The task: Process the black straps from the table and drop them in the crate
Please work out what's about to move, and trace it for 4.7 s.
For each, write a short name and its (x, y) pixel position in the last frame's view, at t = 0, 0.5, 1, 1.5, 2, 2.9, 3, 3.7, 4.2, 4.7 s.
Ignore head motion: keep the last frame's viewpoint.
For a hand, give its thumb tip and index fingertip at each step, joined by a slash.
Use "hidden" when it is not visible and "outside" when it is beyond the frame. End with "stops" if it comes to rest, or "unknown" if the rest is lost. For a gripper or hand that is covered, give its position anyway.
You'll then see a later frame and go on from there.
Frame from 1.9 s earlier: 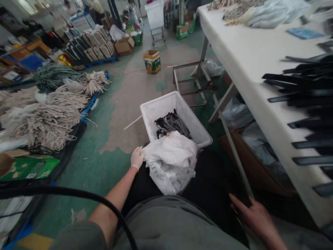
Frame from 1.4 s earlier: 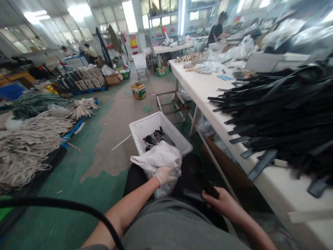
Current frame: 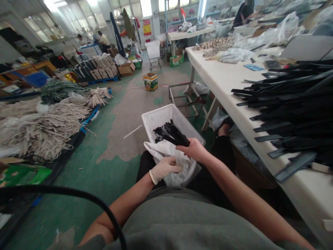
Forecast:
bundle of black straps: (180, 138) (182, 130) (182, 132) (186, 131) (189, 133) (197, 150) (195, 152) (195, 151) (185, 152) (190, 148)
white woven sack: (172, 161) (173, 155) (174, 154) (175, 153) stops
clear plastic sleeve: (178, 167) (181, 160) (182, 160) (183, 158) (184, 162) (151, 130) (150, 136) (170, 148) (172, 147) (170, 137)
left hand: (184, 170)/(182, 166) (188, 167)/(185, 169) (187, 160)/(184, 165) (184, 159)/(186, 161) (187, 172)/(184, 176) (168, 138)/(169, 141) (170, 144)/(171, 147) (173, 146)/(174, 148) (179, 148)/(179, 151) (180, 142)/(180, 145)
right hand: (177, 147)/(181, 148) (179, 137)/(182, 138) (180, 139)/(183, 141) (184, 138)/(187, 140) (185, 140)/(189, 142) (192, 155)/(194, 160) (191, 156)/(193, 161) (192, 155)/(193, 158) (186, 155)/(186, 157) (190, 153)/(192, 157)

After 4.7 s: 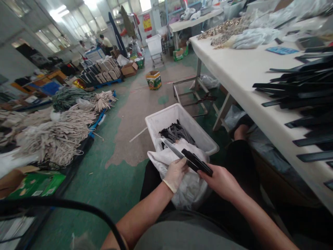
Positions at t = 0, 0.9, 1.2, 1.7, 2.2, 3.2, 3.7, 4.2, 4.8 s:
bundle of black straps: (200, 165) (212, 162) (205, 174) (204, 181) (208, 181) (206, 178) (219, 174) (234, 169) (209, 162)
single black strap: (195, 168) (203, 162) (199, 174) (198, 182) (201, 182) (203, 186) (201, 189) (190, 203) (195, 202)
clear plastic sleeve: (174, 150) (175, 127) (173, 146) (174, 156) (181, 166) (189, 169) (188, 173) (189, 202) (195, 202)
left hand: (186, 158)/(187, 160) (180, 131)/(181, 133) (185, 156)/(187, 159) (174, 153)/(176, 155) (182, 161)/(186, 163) (197, 183)/(202, 183) (165, 137)/(167, 136) (192, 183)/(195, 182) (214, 185)/(215, 181)
right hand: (201, 172)/(203, 176) (206, 166)/(207, 171) (204, 176)/(205, 182) (204, 188)/(207, 195) (212, 190)/(205, 180) (210, 187)/(203, 185) unknown

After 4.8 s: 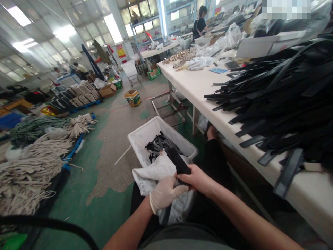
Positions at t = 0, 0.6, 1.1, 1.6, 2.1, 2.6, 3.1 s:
bundle of black straps: (181, 165) (216, 173) (226, 147) (209, 178) (209, 182) (181, 173) (178, 160)
single black strap: (174, 208) (174, 194) (172, 143) hidden hidden hidden hidden
clear plastic sleeve: (174, 208) (163, 204) (159, 135) hidden hidden hidden hidden
clear plastic sleeve: hidden hidden hidden hidden (170, 188) (169, 190) (168, 181)
left hand: (186, 186)/(190, 182) (167, 175)/(169, 179) (142, 115)/(142, 116) unknown
right hand: (176, 176)/(178, 177) (206, 180)/(205, 175) (216, 153)/(218, 153) (204, 183)/(205, 188) (204, 187)/(203, 196) (174, 179)/(172, 182) (171, 171)/(172, 172)

